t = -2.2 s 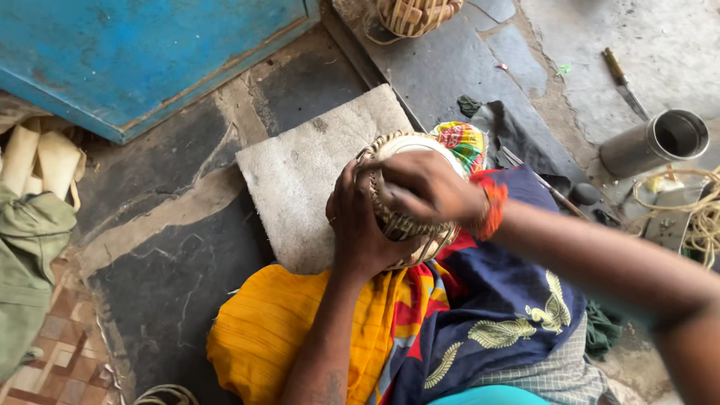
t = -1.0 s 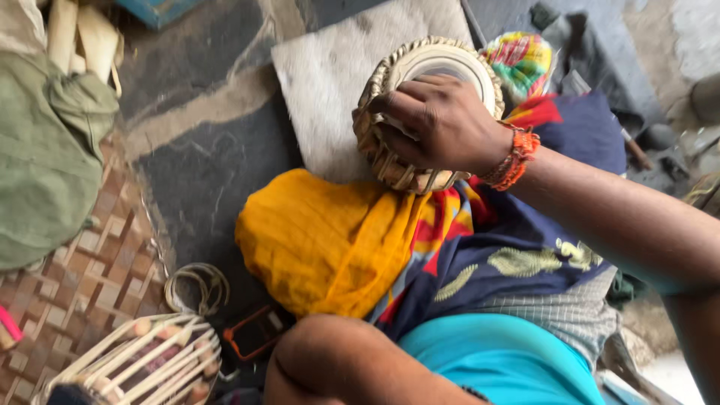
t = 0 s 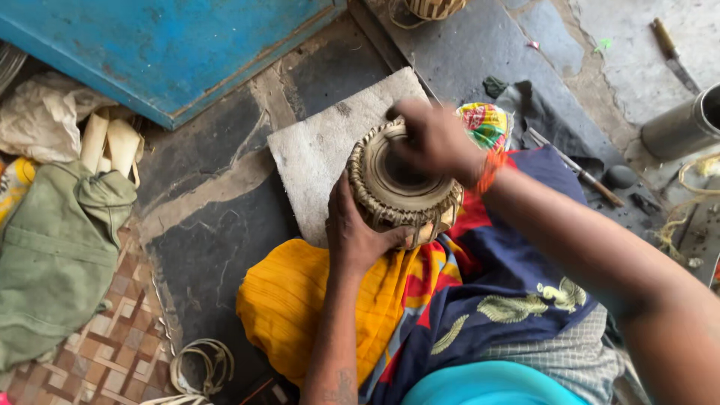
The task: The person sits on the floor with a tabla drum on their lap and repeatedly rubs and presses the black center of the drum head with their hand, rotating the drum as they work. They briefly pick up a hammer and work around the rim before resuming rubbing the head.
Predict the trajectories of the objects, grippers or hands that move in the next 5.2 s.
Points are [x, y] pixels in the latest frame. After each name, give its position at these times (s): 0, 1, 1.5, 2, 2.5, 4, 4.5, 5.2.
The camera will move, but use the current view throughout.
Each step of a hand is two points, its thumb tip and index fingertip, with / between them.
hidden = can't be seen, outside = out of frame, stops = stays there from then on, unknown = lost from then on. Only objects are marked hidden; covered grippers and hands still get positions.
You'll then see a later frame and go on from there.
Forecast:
small tabla drum with braided rim and black center: [405, 183] [401, 187] [398, 188] [399, 187] [400, 190] [386, 168] [389, 180] [387, 181]
left hand: [415, 227]/[347, 170] [422, 238]/[348, 203] [425, 241]/[360, 201] [420, 236]/[348, 202] [407, 233]/[341, 195] [386, 115]/[382, 114] [410, 125]/[398, 126] [383, 121]/[380, 121]
right hand: [390, 147]/[390, 122] [390, 165]/[372, 127] [367, 187]/[350, 164] [351, 174]/[341, 145] [370, 144]/[363, 120] [384, 217]/[412, 140] [410, 219]/[414, 141] [409, 214]/[420, 134]

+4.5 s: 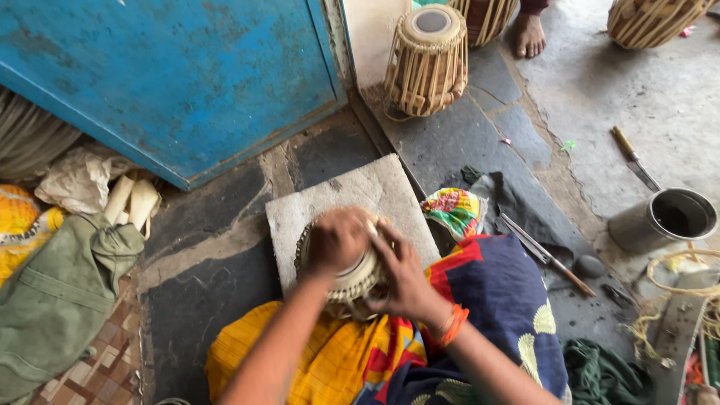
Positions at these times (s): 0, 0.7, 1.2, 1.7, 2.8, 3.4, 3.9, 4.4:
left hand: [369, 218]/[360, 218] [352, 210]/[349, 210] [370, 216]/[369, 208] [371, 208]/[361, 197] [373, 204]/[369, 205] [365, 198]/[365, 189] [378, 203]/[368, 203] [375, 205]/[375, 203]
right hand: [365, 302]/[370, 232] [365, 297]/[378, 226] [365, 296]/[381, 224] [366, 292]/[379, 223] [366, 290]/[382, 218] [370, 292]/[385, 221] stops

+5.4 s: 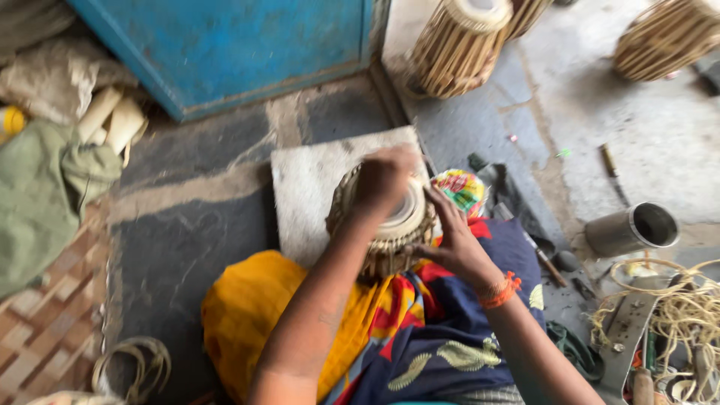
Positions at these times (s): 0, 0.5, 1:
left hand: [430, 169]/[430, 158] [363, 171]/[377, 167] [370, 173]/[379, 168]
right hand: [408, 251]/[426, 189] [378, 214]/[381, 205] [377, 217]/[380, 196]

